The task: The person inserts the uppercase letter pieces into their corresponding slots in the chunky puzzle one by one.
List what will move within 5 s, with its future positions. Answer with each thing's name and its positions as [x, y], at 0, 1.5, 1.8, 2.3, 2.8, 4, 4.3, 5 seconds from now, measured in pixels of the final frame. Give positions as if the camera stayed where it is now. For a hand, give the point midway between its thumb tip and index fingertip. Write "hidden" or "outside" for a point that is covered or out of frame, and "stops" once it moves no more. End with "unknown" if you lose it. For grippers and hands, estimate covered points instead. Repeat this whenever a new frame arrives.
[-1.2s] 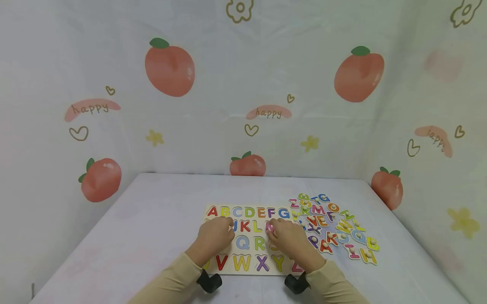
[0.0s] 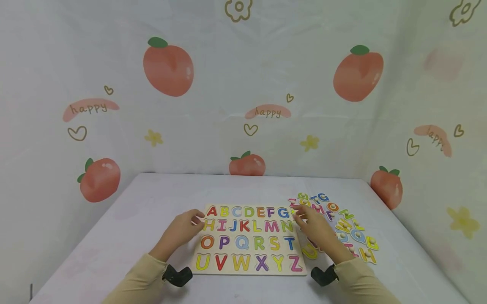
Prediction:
red letter A piece: [325, 245] [325, 245] [325, 245] [325, 244] [324, 244] [321, 229] [295, 212] [225, 209]
left hand: [200, 223] [195, 228] [196, 230] [197, 231] stops
right hand: [292, 214] [320, 230] [321, 236] [321, 244] [322, 246] [319, 231] [293, 213] [226, 205]

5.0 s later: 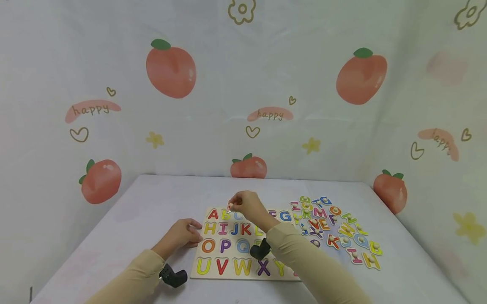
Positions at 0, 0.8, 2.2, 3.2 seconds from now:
red letter A piece: [226, 212] [212, 212] stops
right hand: [227, 208] [210, 213] [211, 216] [236, 203]

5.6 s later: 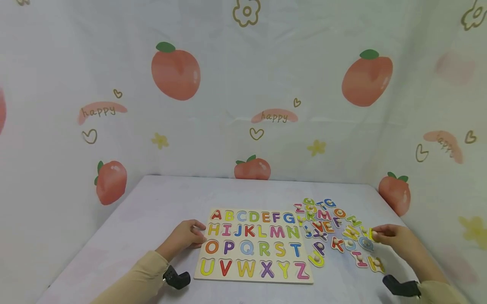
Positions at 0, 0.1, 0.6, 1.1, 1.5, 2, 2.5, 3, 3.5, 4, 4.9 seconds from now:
yellow letter B piece: hidden [365, 228] [300, 204] [260, 209] [240, 216] [228, 220] stops

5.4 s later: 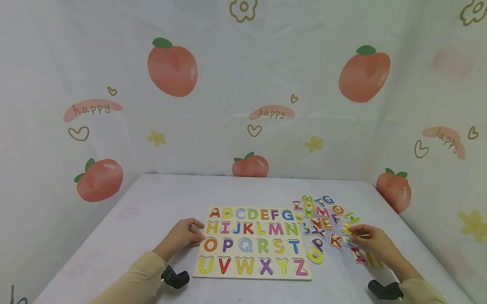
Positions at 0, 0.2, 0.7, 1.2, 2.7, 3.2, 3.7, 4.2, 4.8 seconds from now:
light blue letter C piece: [348, 241] [348, 241] [347, 240] [347, 240] [338, 226] [298, 210] [265, 205] [247, 208] [240, 213]
right hand: [348, 237] [346, 239] [346, 241] [346, 242] [338, 231] [298, 214] [264, 208] [244, 210] [237, 214]

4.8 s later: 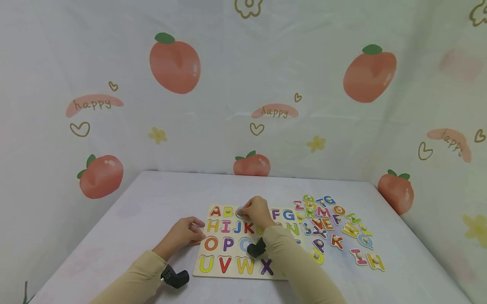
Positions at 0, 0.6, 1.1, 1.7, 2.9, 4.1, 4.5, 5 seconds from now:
right hand: [238, 213] [237, 214] [236, 215] [240, 210] [334, 209] [370, 230] [368, 227] [358, 217]

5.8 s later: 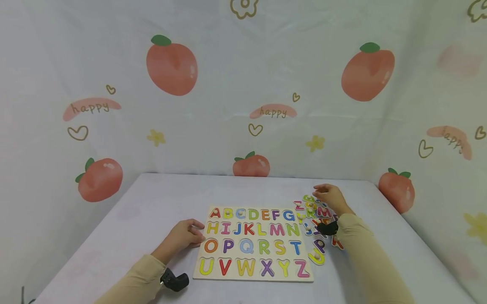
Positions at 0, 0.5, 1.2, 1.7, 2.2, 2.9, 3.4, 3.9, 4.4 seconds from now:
green letter D piece: [308, 198] [308, 198] [308, 198] [302, 192] [264, 206] [253, 214] stops
right hand: [313, 192] [308, 197] [308, 198] [301, 193] [262, 207] [250, 216] [251, 216] [259, 206] [298, 198]

